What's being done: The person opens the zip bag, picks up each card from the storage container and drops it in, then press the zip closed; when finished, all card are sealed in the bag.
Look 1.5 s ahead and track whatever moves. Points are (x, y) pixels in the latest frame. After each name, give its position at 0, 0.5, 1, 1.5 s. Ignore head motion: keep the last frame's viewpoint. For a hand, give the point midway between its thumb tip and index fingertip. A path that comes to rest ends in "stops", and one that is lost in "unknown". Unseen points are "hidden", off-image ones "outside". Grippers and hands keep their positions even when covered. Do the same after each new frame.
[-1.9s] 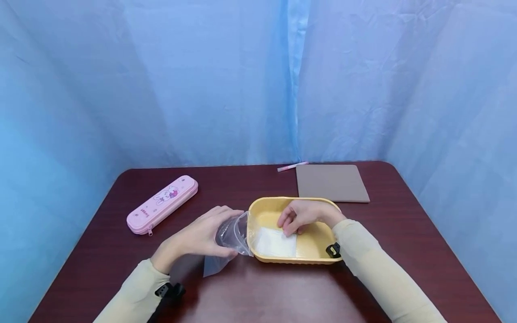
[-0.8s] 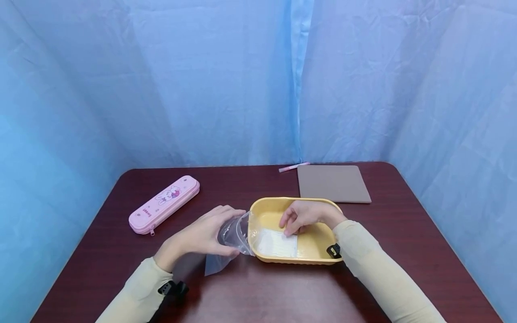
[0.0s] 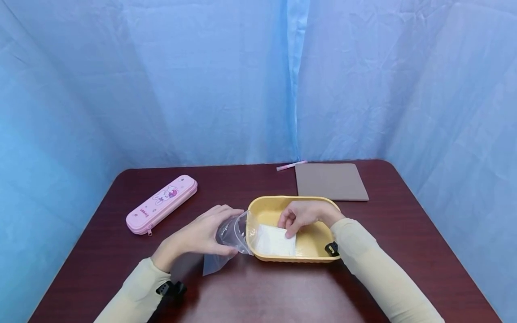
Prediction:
clear plastic zip bag: (228, 236) (228, 236) (227, 228) (226, 218)
white card: (275, 240) (277, 237) (276, 229) (283, 224)
left hand: (244, 230) (244, 230) (242, 222) (238, 210)
right hand: (288, 233) (289, 230) (292, 223) (298, 214)

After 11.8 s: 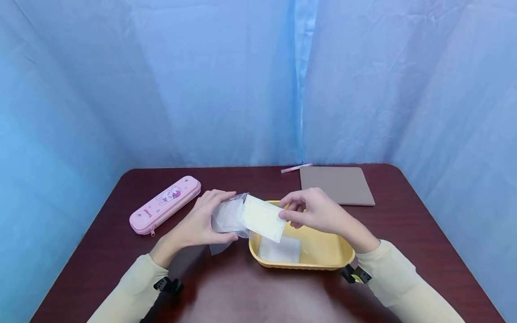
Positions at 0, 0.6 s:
right hand: (284, 215) (272, 205)

